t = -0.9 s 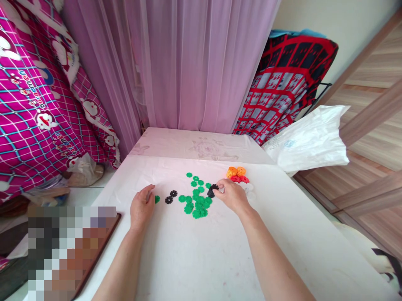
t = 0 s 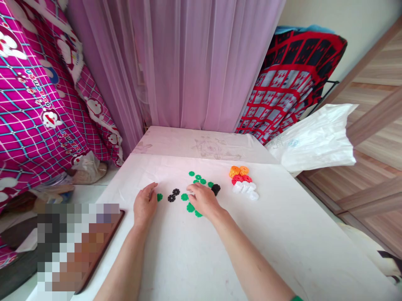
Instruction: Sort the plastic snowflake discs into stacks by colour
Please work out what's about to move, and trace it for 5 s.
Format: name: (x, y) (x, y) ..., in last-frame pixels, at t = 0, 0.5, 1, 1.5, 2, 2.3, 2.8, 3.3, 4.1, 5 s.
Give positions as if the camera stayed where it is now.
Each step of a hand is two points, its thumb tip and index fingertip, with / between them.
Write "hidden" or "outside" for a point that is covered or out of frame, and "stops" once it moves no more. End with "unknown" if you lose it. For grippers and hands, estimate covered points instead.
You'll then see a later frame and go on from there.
black snowflake disc: (176, 192) (176, 193) (204, 188) (217, 186) hidden hidden hidden hidden hidden hidden
black snowflake disc: (171, 198) (171, 198) (171, 198) (171, 198) (171, 198) (171, 198) (178, 197) (219, 185) hidden hidden
right hand: (192, 195)/(186, 191) (177, 195)/(178, 192) (205, 192)/(205, 187) (218, 188)/(219, 186) (213, 196)/(208, 196) (173, 204)/(175, 196) (179, 200)/(181, 195) (220, 187)/(221, 184) (226, 194)/(220, 186) (214, 195)/(217, 193)

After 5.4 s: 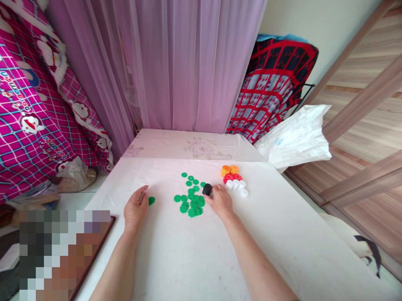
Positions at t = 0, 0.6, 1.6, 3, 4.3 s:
stack of black discs: (207, 190) (208, 190) (229, 195) (237, 191) (236, 189)
right hand: (206, 195)/(210, 193) (206, 194)/(209, 191) (226, 199)/(228, 196) (229, 189)/(231, 185) (236, 202)/(235, 200)

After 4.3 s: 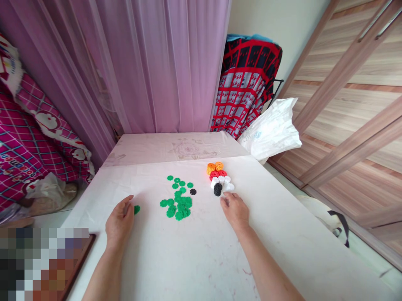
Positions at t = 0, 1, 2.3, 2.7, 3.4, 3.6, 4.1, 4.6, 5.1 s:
stack of black discs: (218, 190) (218, 190) (211, 181) (211, 182) stops
black snowflake disc: (193, 192) (193, 192) (193, 192) (193, 192) (193, 192) (193, 192) (212, 178) (211, 179) hidden
left hand: (130, 204)/(132, 197) (130, 205)/(132, 197) (208, 186)/(205, 179) (207, 185)/(207, 181) (156, 193)/(157, 189) (154, 195)/(155, 190) (154, 194)/(155, 189) (154, 194)/(155, 189) (144, 195)/(142, 190)
right hand: (224, 199)/(223, 197) (214, 192)/(213, 194) (222, 195)/(218, 197) (222, 195)/(218, 196) (204, 197)/(200, 194) (192, 195)/(192, 191) (210, 180)/(211, 178) (210, 181)/(211, 180) (202, 213)/(200, 216)

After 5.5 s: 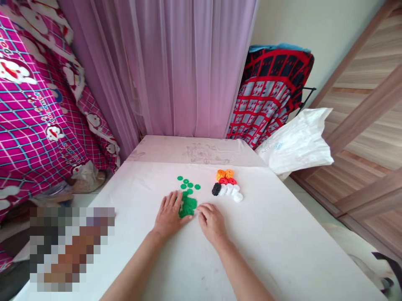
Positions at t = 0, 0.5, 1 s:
pile of green discs: (187, 204) (186, 192) (182, 190)
left hand: (187, 214)/(181, 193) (178, 188)/(176, 179) (170, 186)/(174, 182)
right hand: (202, 213)/(195, 210) (196, 203)/(196, 191) (197, 196)/(192, 190)

